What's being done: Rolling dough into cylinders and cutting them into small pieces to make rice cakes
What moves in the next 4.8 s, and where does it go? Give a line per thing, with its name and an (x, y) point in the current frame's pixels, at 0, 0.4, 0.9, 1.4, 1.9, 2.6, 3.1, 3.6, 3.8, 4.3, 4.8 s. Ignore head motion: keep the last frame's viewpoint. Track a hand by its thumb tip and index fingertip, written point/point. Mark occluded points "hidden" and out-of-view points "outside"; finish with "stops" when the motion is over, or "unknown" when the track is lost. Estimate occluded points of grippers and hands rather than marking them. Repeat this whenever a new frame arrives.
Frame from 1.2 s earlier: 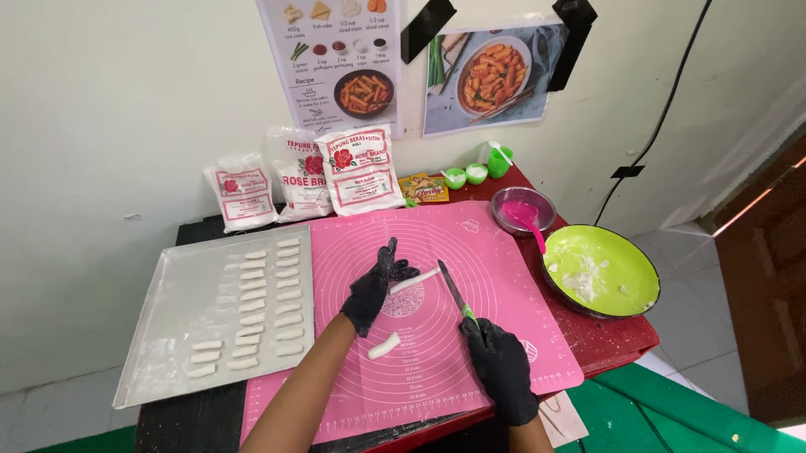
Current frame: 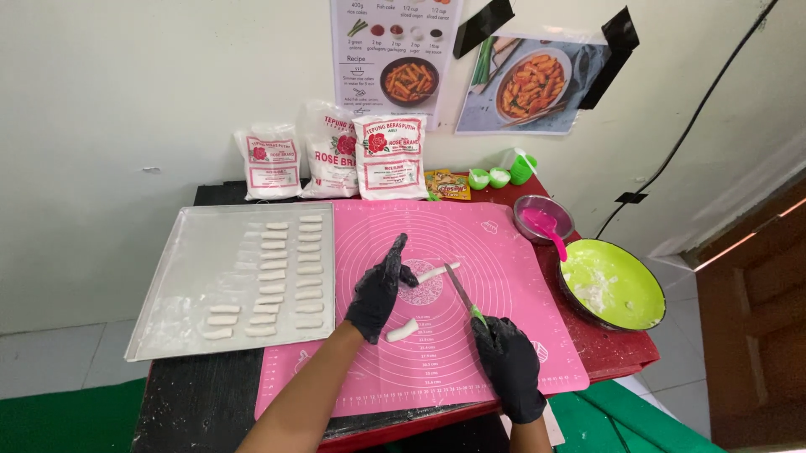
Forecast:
knife with green handle: (471, 308) (459, 312) (443, 318) (441, 319) (442, 319) (441, 319) (441, 319) (445, 314) (452, 308) (457, 305) (443, 330)
left hand: (398, 269)/(403, 238) (385, 271)/(382, 235) (393, 283)/(391, 240) (398, 282)/(397, 241) (394, 282)/(395, 240) (399, 280)/(398, 241) (403, 274)/(398, 240) (384, 254)/(375, 226) (376, 250)/(379, 226) (424, 270)/(425, 255) (447, 291)/(442, 310)
right hand: (480, 330)/(477, 325) (467, 333)/(467, 324) (448, 340)/(449, 313) (447, 341)/(448, 313) (447, 341)/(449, 312) (446, 340)/(449, 312) (444, 338)/(447, 315) (453, 332)/(453, 316) (462, 325)/(462, 312) (467, 325)/(465, 310) (464, 328)/(454, 329)

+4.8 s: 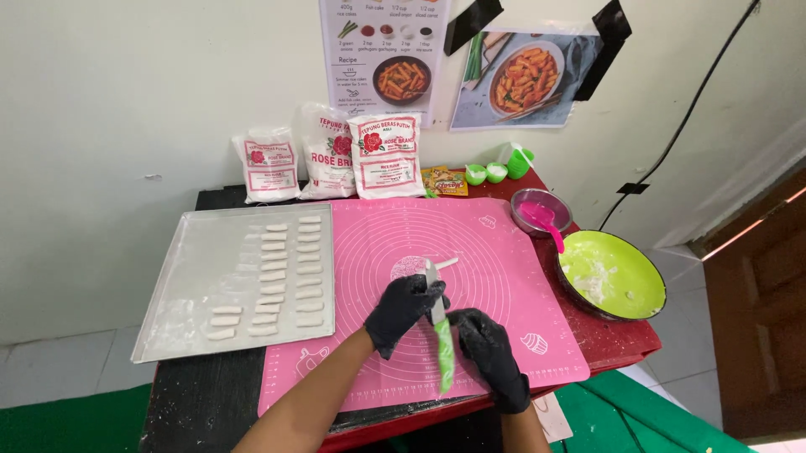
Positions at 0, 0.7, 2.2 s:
knife with green handle: (441, 325) (434, 364) (434, 332)
left hand: (444, 287)/(440, 305) (448, 343)/(436, 351) (447, 296)/(458, 314)
right hand: (462, 322)/(452, 324) (457, 317)/(453, 297) (649, 292)/(639, 269)

